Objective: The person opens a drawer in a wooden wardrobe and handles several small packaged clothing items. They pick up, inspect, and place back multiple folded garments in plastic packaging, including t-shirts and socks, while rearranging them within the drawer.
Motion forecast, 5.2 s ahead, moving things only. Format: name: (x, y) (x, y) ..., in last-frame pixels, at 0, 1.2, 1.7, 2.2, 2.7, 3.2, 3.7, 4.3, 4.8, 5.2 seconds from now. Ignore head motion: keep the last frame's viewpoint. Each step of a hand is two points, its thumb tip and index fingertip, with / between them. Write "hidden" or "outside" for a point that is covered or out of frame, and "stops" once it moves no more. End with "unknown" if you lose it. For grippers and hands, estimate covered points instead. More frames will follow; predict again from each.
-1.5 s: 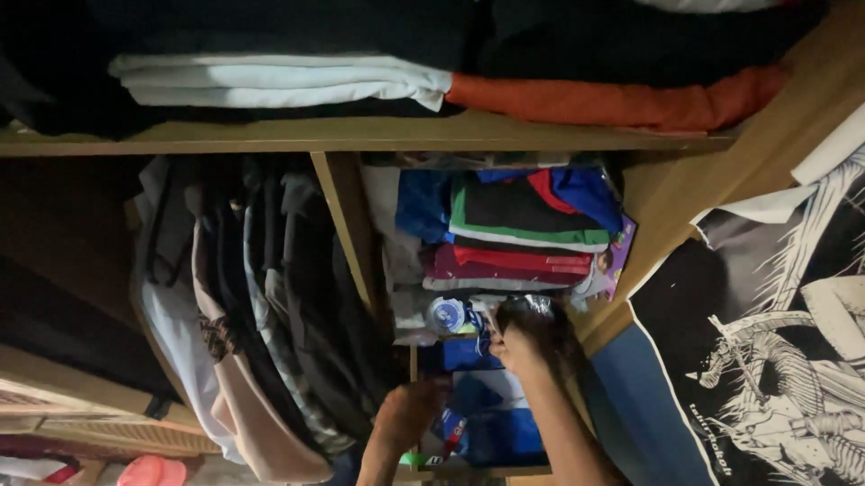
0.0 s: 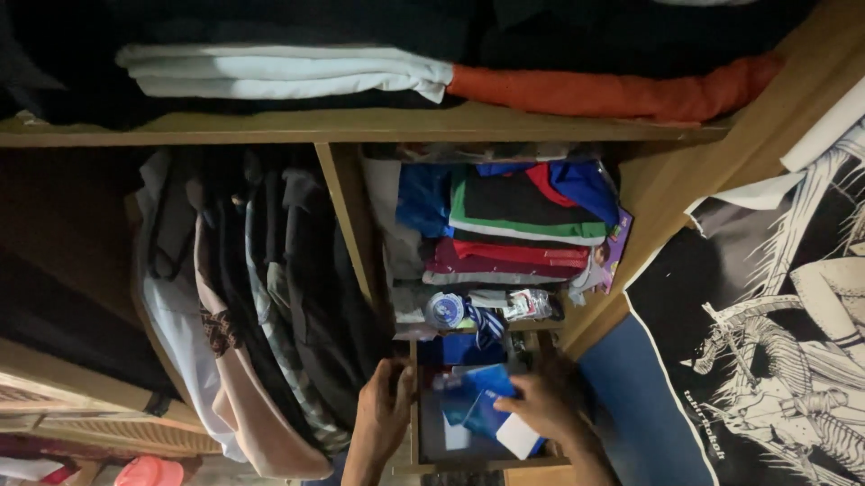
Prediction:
flat blue packet: (480, 398) (612, 333) (620, 274) (612, 233) (618, 254) hidden hidden hidden hidden hidden
small folded white paper: (518, 435) (548, 400) (560, 342) (551, 314) (542, 364) hidden hidden (495, 391) (497, 418) (489, 387)
white lanyard with red and green ends: (487, 302) hidden hidden hidden hidden (496, 325) stops
left hand: (410, 369)/(411, 372) (526, 318)/(532, 313) (611, 247)/(632, 215) (602, 241)/(609, 215) (536, 280)/(547, 271) (433, 313)/(450, 305) (435, 316)/(439, 300) (490, 396)/(503, 397) (501, 415)/(496, 413) (481, 393)/(478, 403)
right hand: (494, 403)/(495, 403) (587, 373)/(582, 376) (601, 308)/(599, 300) (589, 292)/(612, 262) (581, 333)/(587, 309) (503, 343)/(503, 349) (504, 318)/(511, 304) (489, 392)/(496, 352) (499, 395)/(475, 381) (501, 390)/(505, 362)

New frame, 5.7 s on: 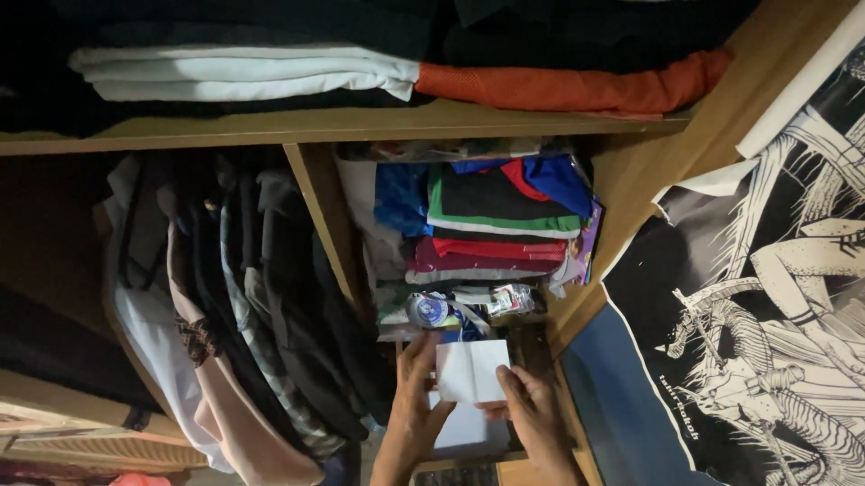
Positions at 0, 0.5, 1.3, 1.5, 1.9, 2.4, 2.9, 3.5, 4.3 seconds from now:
small folded white paper: (473, 371) (466, 368) (439, 373) (451, 379) (487, 374) (525, 377) (512, 402) (508, 401) hidden
left hand: (455, 388)/(440, 346) (447, 379)/(454, 370) (417, 368)/(414, 386) (424, 366)/(433, 383) (474, 359)/(481, 353) (469, 416)/(463, 380) (458, 398)/(467, 393) stops
right hand: (497, 366)/(487, 373) (492, 373)/(497, 349) (496, 370)/(497, 340) (477, 389)/(485, 344) (487, 392)/(483, 347) (534, 371)/(526, 347) (511, 384)/(497, 388) (518, 379)/(505, 379) (520, 409)/(499, 396)

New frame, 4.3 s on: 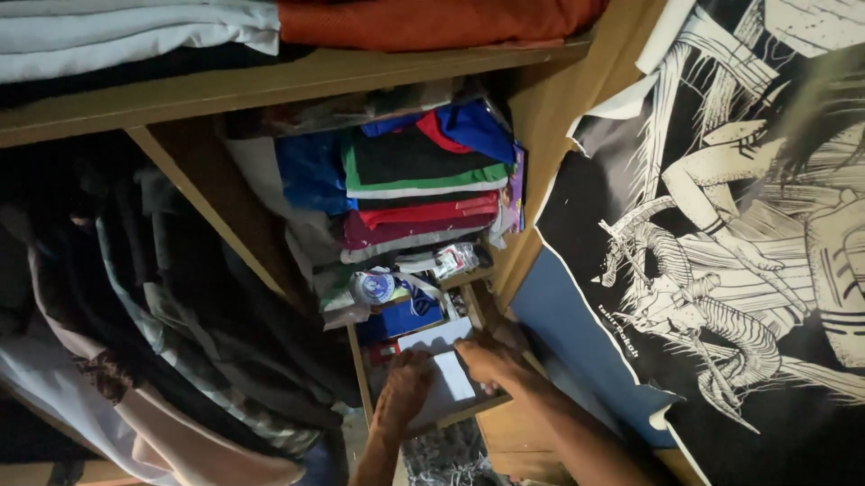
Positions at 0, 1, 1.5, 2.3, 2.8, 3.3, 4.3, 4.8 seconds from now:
left hand: (427, 372)/(432, 361) (434, 388)/(407, 357) (415, 374)/(404, 347) (409, 345)/(396, 346) (406, 343)/(382, 340) (446, 392)/(412, 347) (419, 371)/(395, 343) (417, 371)/(399, 346)
right hand: (482, 365)/(461, 358) (442, 367)/(447, 336) (440, 378)/(422, 355) (431, 375)/(426, 341) (445, 384)/(446, 336) (436, 373)/(418, 346) (434, 376)/(417, 347) (428, 371)/(420, 342)

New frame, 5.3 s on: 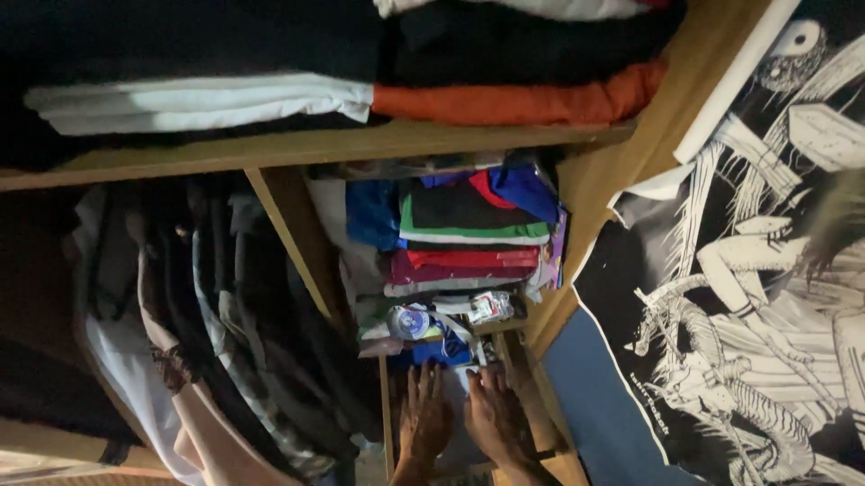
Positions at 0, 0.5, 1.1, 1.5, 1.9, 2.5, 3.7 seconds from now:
small folded white paper: hidden hidden hidden hidden hidden (499, 391) (486, 345)
left hand: (445, 402)/(436, 362) (448, 394)/(440, 355) (447, 383)/(439, 359) (404, 386)/(413, 388) (393, 400)/(403, 394) (401, 383)/(416, 388) (462, 350)/(462, 350)
right hand: (469, 390)/(467, 362) (465, 385)/(467, 352) (465, 381)/(464, 347) (469, 375)/(458, 359) (459, 380)/(469, 407) (472, 322)/(465, 296) (503, 354)/(495, 349)

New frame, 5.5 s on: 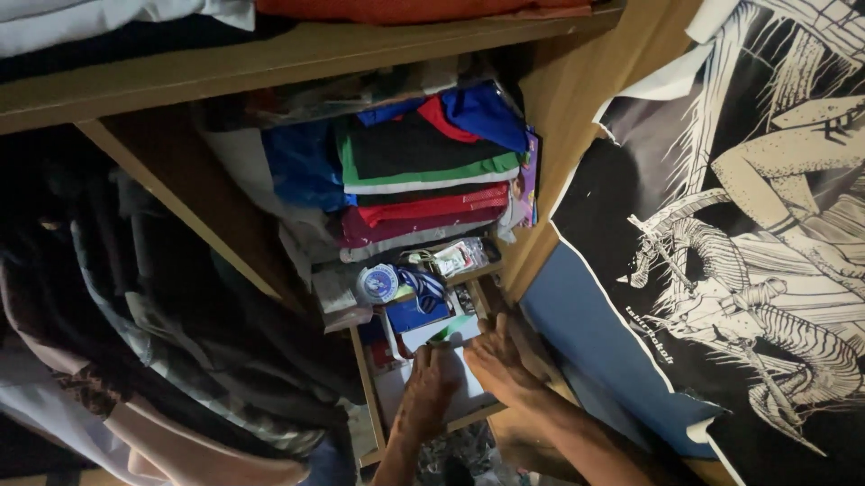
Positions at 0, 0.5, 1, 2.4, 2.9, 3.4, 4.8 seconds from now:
small folded white paper: (469, 374) (485, 356) (485, 356) (485, 356) hidden hidden hidden
white lanyard with red and green ends: (435, 339) (436, 339) (445, 329) (438, 331) (446, 341) (449, 347) (460, 351)
left hand: (455, 379)/(447, 342) (474, 375)/(473, 352) (419, 349)/(417, 330) (399, 360)/(407, 361) (401, 345)/(411, 328) (393, 335)/(410, 313) (453, 364)/(456, 368)
right hand: (496, 327)/(490, 330) (490, 326)/(478, 323) (491, 344)/(482, 342) (479, 326)/(470, 319) (460, 342)/(452, 337) (466, 352)/(462, 349) (467, 339)/(450, 337)

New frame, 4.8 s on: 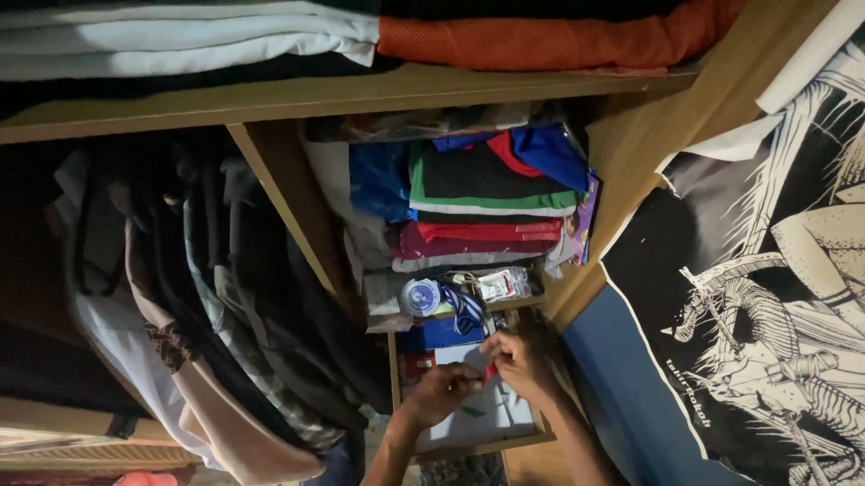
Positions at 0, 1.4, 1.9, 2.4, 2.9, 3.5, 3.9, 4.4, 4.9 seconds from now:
white lanyard with red and green ends: (489, 375) (501, 357) (479, 385) (495, 370) (494, 339) (501, 345) stops
left hand: (480, 385)/(483, 389) (471, 366)/(475, 355) (470, 369)/(473, 374) (490, 379)/(492, 391) (489, 369)/(484, 382) (499, 340)/(502, 324) (503, 356)/(498, 350) (496, 349)/(503, 346) (457, 367)/(465, 357)
right hand: (498, 363)/(482, 357) (518, 360)/(508, 355) (482, 382)/(480, 398) (500, 352)/(495, 351) (506, 342)/(502, 328) (505, 379)/(506, 371) (508, 378)/(499, 370) (498, 392)/(497, 375) (501, 396)/(493, 366)

